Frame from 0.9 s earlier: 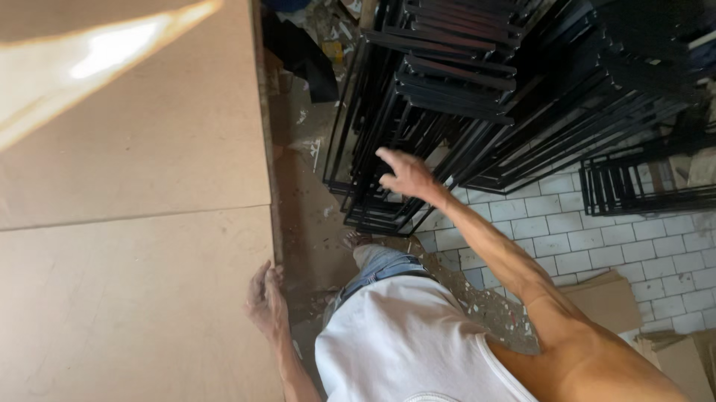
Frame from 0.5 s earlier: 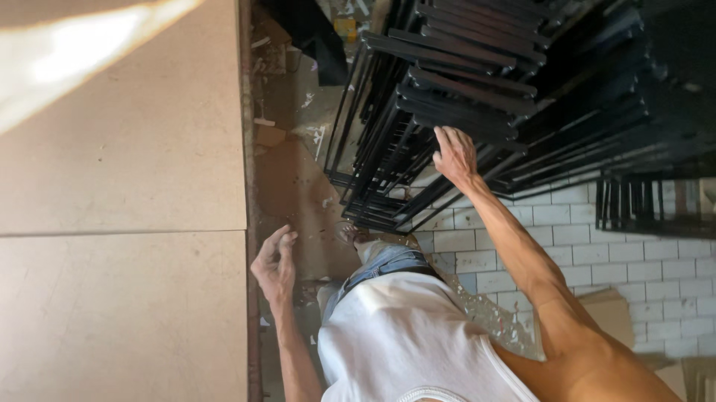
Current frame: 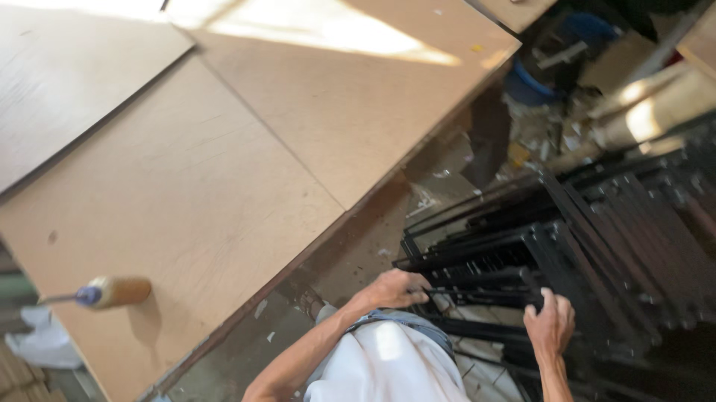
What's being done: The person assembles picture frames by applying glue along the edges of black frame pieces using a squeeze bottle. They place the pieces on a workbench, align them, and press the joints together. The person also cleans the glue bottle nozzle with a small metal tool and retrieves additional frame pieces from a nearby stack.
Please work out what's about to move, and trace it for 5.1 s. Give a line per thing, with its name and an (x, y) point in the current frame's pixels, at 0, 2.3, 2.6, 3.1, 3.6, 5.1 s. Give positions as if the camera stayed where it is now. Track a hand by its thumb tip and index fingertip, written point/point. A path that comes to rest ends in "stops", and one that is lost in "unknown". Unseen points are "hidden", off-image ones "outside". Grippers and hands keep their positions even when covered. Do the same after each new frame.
black rectangular picture frame: (479, 298) (439, 206) (392, 123) (332, 131) (319, 134) (319, 134)
yellow glue squeeze bottle with blue nozzle: (114, 293) (114, 293) (114, 293) (114, 293) (85, 286) (285, 165)
left hand: (426, 299)/(427, 285) (240, 400)/(299, 330) (171, 279)/(166, 239) (152, 303)/(115, 311) (119, 269)/(80, 287) unknown
right hand: (531, 304)/(543, 287) (395, 211)/(389, 213) (436, 168)/(432, 171) (358, 140)/(361, 140) (315, 156)/(315, 157) (286, 145)/(269, 164)

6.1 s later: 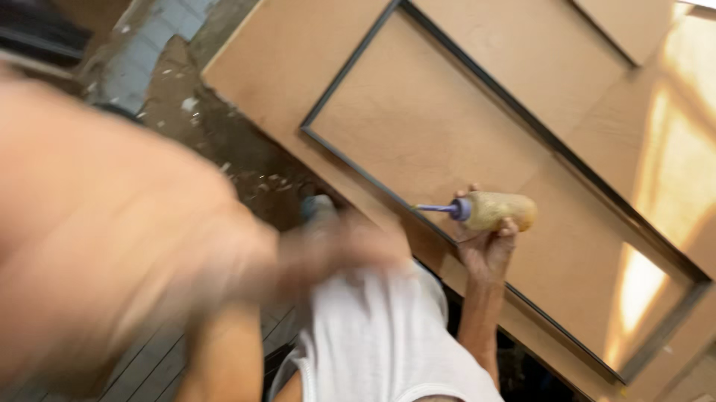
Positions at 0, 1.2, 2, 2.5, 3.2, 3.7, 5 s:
yellow glue squeeze bottle with blue nozzle: (492, 211) (369, 92) (382, 86) (434, 20) (378, 100) outside (630, 251)
left hand: (285, 341)/(160, 226) (328, 136)/(298, 103) (327, 140)/(298, 111) (328, 142)/(299, 110) (330, 140)/(301, 108) (330, 143)/(301, 106) (295, 137)/(273, 95)
right hand: (502, 221)/(477, 190) (369, 113)/(380, 82) (374, 112)/(399, 76) (427, 48)/(448, 13) (371, 123)/(393, 88) (442, 22)/outside (600, 234)/(639, 239)

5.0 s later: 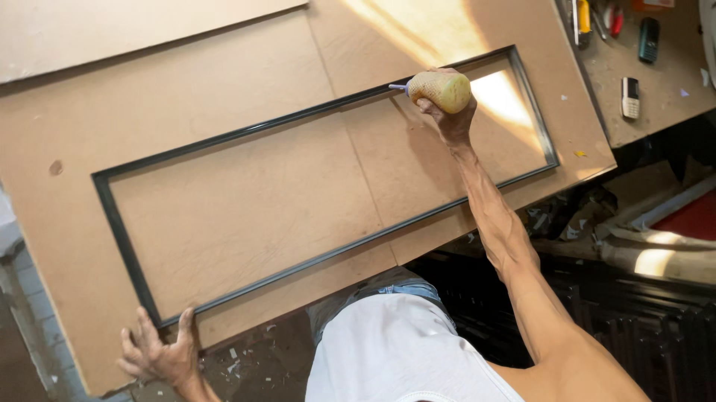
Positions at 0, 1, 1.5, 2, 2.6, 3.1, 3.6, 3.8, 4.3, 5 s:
black rectangular picture frame: (341, 176) (341, 176) (341, 176) (341, 176) (341, 176) (341, 176) (341, 176) (341, 176) (341, 176) (351, 192)
yellow glue squeeze bottle with blue nozzle: (437, 89) (537, 70) (581, 158) (578, 161) (434, 177) (177, 254) (265, 223) (356, 199) (494, 163) (350, 220)
left hand: (194, 309)/(143, 312) (204, 293)/(144, 293) unknown
right hand: (417, 99)/(436, 72) (514, 71)/(548, 43) (555, 160)/(584, 141) (552, 167)/(576, 141) (433, 199)/(424, 170) (194, 270)/(173, 244) (270, 243)/(255, 215) (355, 216)/(346, 187) (487, 174)/(486, 156) (348, 241)/(337, 216)

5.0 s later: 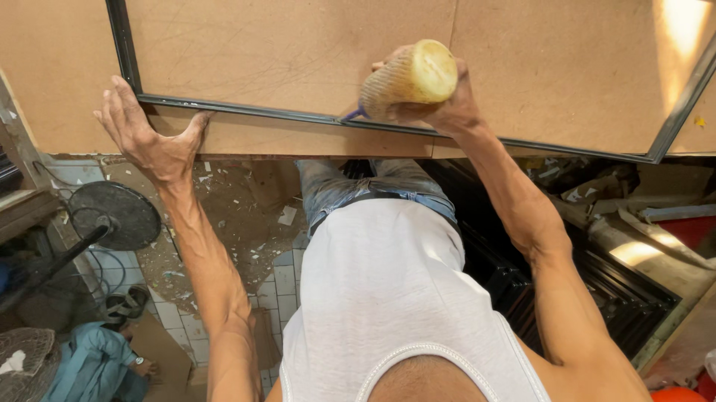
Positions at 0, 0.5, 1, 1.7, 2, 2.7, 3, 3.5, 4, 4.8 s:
black rectangular picture frame: (414, 45) (408, 39) (405, 29) (426, 30) stops
yellow glue squeeze bottle with blue nozzle: (407, 82) (562, 112) (216, 38) (672, 147) (694, 136) (576, 63) (453, 41) (436, 63) (477, 61) (494, 107)
left hand: (212, 113)/(120, 80) (214, 111)/(125, 78) (228, 105)/(138, 71) (181, 132)/(112, 100) (177, 131)/(111, 98) (177, 130)/(107, 99) (252, 125)/(196, 73) (449, 88)/(461, 30) (507, 59)/(520, 32) (539, 89)/(524, 91)
right hand: (392, 108)/(393, 67) (545, 125)/(559, 95) (210, 66)/(207, 20) (649, 163)/(666, 142) (679, 146)/(686, 137) (600, 68)/(581, 39) (488, 39)/(444, 21) (451, 63)/(407, 63) (522, 58)/(542, 28) (558, 66)/(540, 68)

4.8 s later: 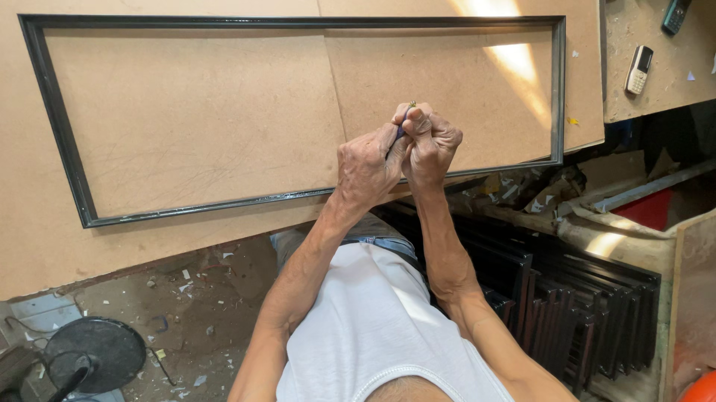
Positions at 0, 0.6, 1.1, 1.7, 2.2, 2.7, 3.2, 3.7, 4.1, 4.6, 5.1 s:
yellow glue squeeze bottle with blue nozzle: (384, 156) (384, 185) (363, 154) (341, 137) (343, 128) (352, 121) (349, 120) (334, 139) (332, 144) (339, 150) (345, 137)
left hand: (410, 135)/(401, 139) (411, 153)/(415, 154) (385, 130)/(377, 127) (370, 115)/(362, 101) (371, 111)/(372, 97) (375, 101)/(374, 88) (373, 96)/(368, 80) (353, 127)/(347, 123) (352, 138)/(344, 132) (352, 142)/(356, 133) (345, 116)/(345, 100)
right hand: (414, 115)/(405, 120) (418, 127)/(402, 133) (387, 115)/(384, 107) (407, 96)/(434, 58) (449, 78)/(450, 64) (379, 85)/(381, 82) (394, 105)/(403, 62) (473, 125)/(486, 101) (441, 115)/(445, 108) (383, 115)/(388, 97) (341, 169)/(340, 130)

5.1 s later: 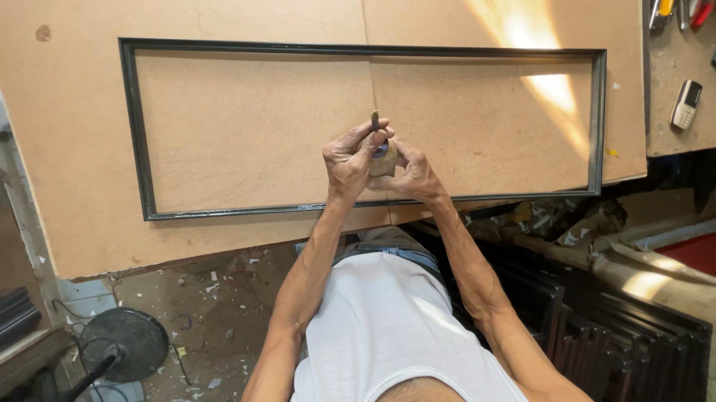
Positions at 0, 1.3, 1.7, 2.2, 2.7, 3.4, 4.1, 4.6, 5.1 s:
yellow glue squeeze bottle with blue nozzle: (380, 156) (342, 180) (342, 183) (350, 175) (350, 169) (349, 167) (337, 160) (337, 164) (353, 156)
left hand: (383, 137)/(384, 122) (399, 175)/(396, 162) (395, 172)/(393, 157) (386, 160)/(385, 145) (388, 155)/(381, 138) (387, 151)/(381, 136) (372, 145)/(366, 130) (371, 150)/(363, 134) (364, 145)/(363, 135)
right hand: (374, 186)/(375, 149) (404, 166)/(403, 163) (420, 174)/(415, 177) (447, 120)/(441, 113) (413, 157)/(406, 150) (394, 141)/(396, 140) (437, 108)/(435, 98) (403, 167)/(414, 151) (394, 195)/(365, 191)

